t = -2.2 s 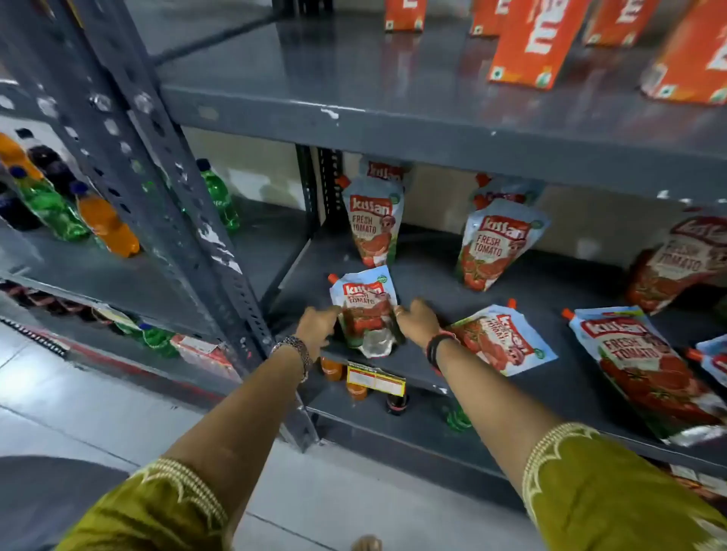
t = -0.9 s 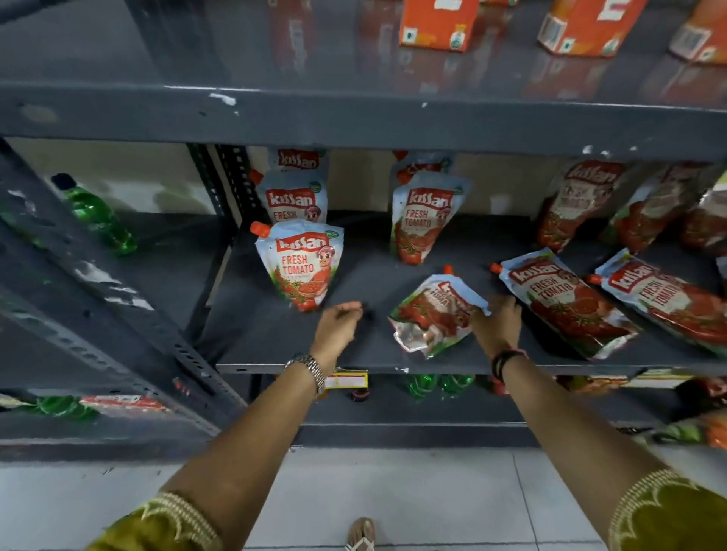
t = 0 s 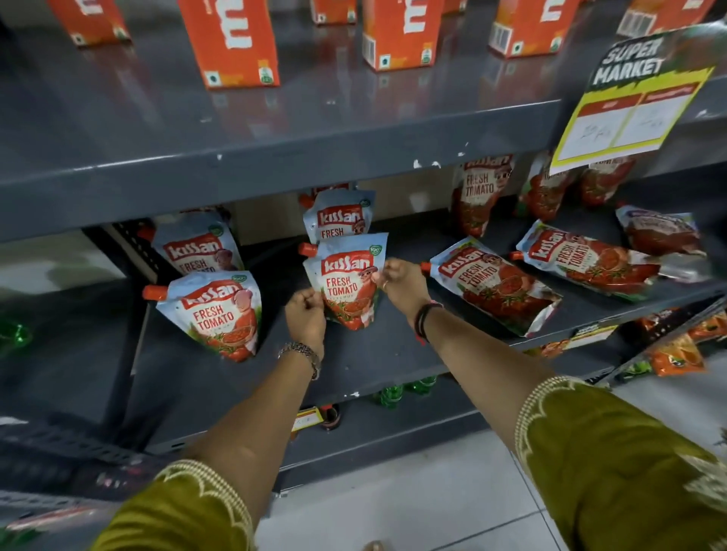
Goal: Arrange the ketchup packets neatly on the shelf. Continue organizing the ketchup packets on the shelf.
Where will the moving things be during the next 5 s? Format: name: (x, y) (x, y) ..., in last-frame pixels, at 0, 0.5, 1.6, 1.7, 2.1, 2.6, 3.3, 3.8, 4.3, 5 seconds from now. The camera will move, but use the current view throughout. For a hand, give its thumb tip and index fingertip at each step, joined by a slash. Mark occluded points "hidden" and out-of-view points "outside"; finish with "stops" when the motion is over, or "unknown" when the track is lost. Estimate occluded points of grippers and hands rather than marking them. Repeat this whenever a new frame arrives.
small Kissan ketchup pouch: (346, 281) (348, 296) stops
large Kissan ketchup pouch: (493, 285) (491, 285) (517, 232) stops
large Kissan ketchup pouch: (591, 261) (591, 261) (591, 261) (569, 264) (579, 267) (599, 214) (604, 208) stops
large Kissan ketchup pouch: (665, 240) (665, 240) (665, 240) (665, 240) (665, 240) (665, 240) (663, 243) (674, 246) (673, 213) (697, 211)
left hand: (316, 296)/(321, 291) (411, 321)/(416, 319) (474, 254)/(465, 249) (487, 281)/(487, 277) (583, 270)/(573, 275) (578, 228)/(566, 226) (652, 238)/(662, 241) (680, 245)/(661, 240) (659, 243)/(664, 230) (685, 196)/(670, 191)
right hand: (375, 278)/(372, 279) (508, 249)/(506, 257) (547, 228)/(539, 221) (573, 226)/(564, 228) (598, 243)/(593, 245) (624, 213)/(635, 207) (699, 247)/(692, 253) (698, 246)/(694, 244) (706, 230)/(696, 229) (720, 202)/outside

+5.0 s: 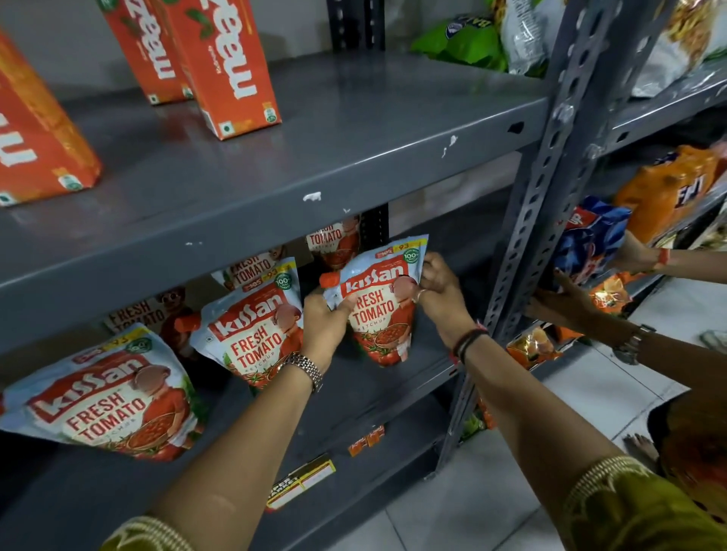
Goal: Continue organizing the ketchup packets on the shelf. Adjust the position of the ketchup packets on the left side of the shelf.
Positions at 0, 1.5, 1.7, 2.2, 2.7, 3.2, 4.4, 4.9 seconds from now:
large Kissan ketchup pouch: (111, 398) (111, 398) (111, 398) (111, 398) (111, 398) (119, 399) (179, 367) (179, 367)
large Kissan ketchup pouch: (252, 326) (252, 326) (259, 334) (277, 318) (284, 314) (290, 322) stops
large Kissan ketchup pouch: (381, 301) (379, 279) (385, 282) stops
left hand: (355, 291)/(350, 282) (311, 394)/(315, 386) (249, 378)/(253, 378) (230, 346)/(271, 357) (185, 440)/(202, 433) (24, 445)/(103, 412) outside outside
right hand: (399, 288)/(405, 262) (361, 356)/(361, 338) (309, 339)/(305, 326) (321, 316)/(313, 312) (306, 393)/(294, 382) (169, 409)/(178, 374) outside outside

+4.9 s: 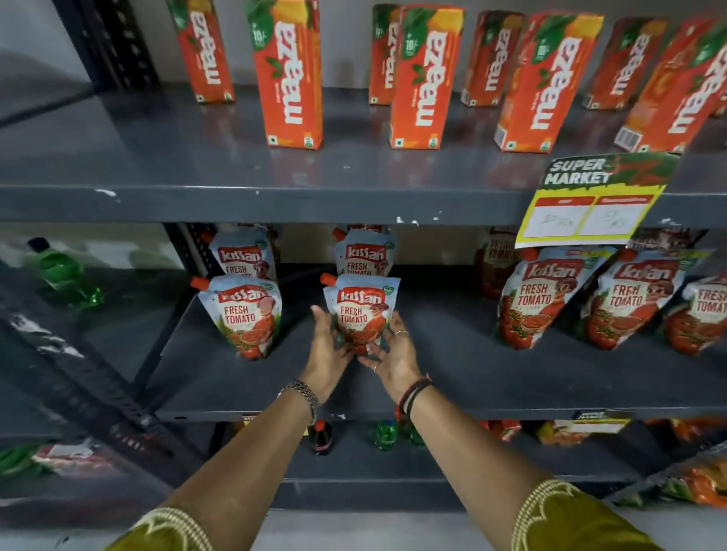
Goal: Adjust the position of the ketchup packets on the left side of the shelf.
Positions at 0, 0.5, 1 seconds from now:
left hand: (319, 304)/(350, 302) (289, 327)/(308, 329) (187, 321)/(215, 323)
right hand: (392, 314)/(370, 314) (384, 344)/(373, 341) (282, 327)/(282, 320)

